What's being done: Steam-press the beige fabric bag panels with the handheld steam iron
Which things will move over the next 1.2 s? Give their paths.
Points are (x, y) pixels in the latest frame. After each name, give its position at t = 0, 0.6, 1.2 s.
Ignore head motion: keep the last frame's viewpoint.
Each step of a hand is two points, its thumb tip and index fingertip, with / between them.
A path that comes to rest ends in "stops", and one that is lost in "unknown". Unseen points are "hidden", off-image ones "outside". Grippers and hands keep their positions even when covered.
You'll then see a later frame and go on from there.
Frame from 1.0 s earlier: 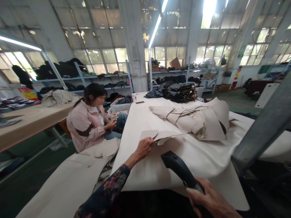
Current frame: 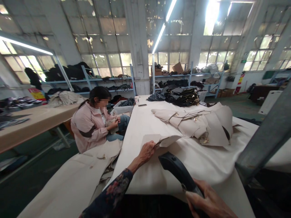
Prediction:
black handheld steam iron: (177, 170) (180, 161) (181, 158)
beige bag panel with clasp: (167, 142) (167, 147) (169, 158)
left hand: (156, 146)/(156, 152) (161, 148)/(159, 154) (168, 151)/(168, 155)
right hand: (185, 192)/(189, 201) (184, 177)/(187, 185) (182, 176)/(186, 184)

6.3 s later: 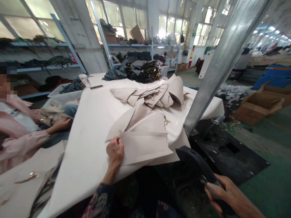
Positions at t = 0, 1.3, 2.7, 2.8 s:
black handheld steam iron: (196, 164) (176, 146) (175, 157) (175, 158)
beige bag panel with clasp: (143, 147) (144, 148) (151, 134) (151, 134)
left hand: (120, 140)/(122, 139) (120, 140)/(122, 139) (147, 138)/(148, 146) (148, 141)/(151, 146)
right hand: (204, 183)/(211, 197) (176, 156)/(180, 165) unknown

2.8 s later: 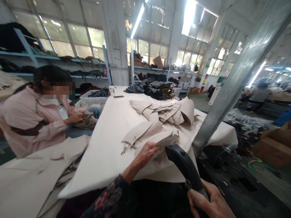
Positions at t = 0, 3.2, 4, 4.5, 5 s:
black handheld steam iron: (184, 163) hidden (135, 160) (141, 155) (145, 160)
beige bag panel with clasp: (165, 142) (127, 162) (134, 165) (133, 172) (134, 182)
left hand: (162, 147)/(162, 153) (111, 132)/(109, 139) (115, 140)/(114, 146) (116, 146)/(115, 153) (107, 170)/(112, 172)

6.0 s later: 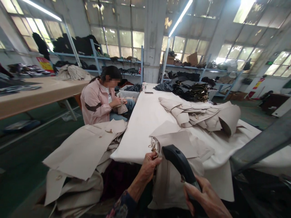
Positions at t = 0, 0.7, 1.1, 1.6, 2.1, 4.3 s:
black handheld steam iron: (179, 163) (189, 204) (185, 210) (191, 217) (188, 217) hidden
beige bag panel with clasp: (168, 179) (173, 187) (174, 210) (177, 212) (177, 201) (147, 143)
left hand: (165, 158)/(165, 156) (159, 179)/(160, 174) (162, 193)/(163, 191) (163, 188)/(162, 181) (165, 187)/(166, 182) (149, 164)/(155, 156)
right hand: (183, 180)/(186, 191) outside outside outside outside unknown

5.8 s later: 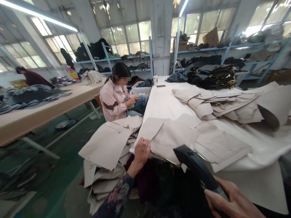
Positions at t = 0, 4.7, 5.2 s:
beige bag panel with clasp: (166, 138) hidden (162, 105)
beige bag panel with clasp: (217, 144) (217, 144) (209, 135)

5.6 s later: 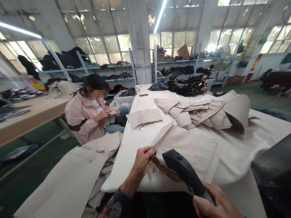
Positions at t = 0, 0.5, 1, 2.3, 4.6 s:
black handheld steam iron: (184, 170) (164, 161) (161, 172) hidden hidden
beige bag panel with clasp: (186, 148) (179, 144) (178, 144) (168, 150) (171, 150)
left hand: (155, 149)/(158, 148) (148, 158)/(150, 153) (148, 160)/(149, 157) (170, 178)/(173, 185) (158, 172)/(166, 165)
right hand: (188, 194)/(190, 201) (167, 179)/(171, 191) (165, 194)/(171, 205) unknown

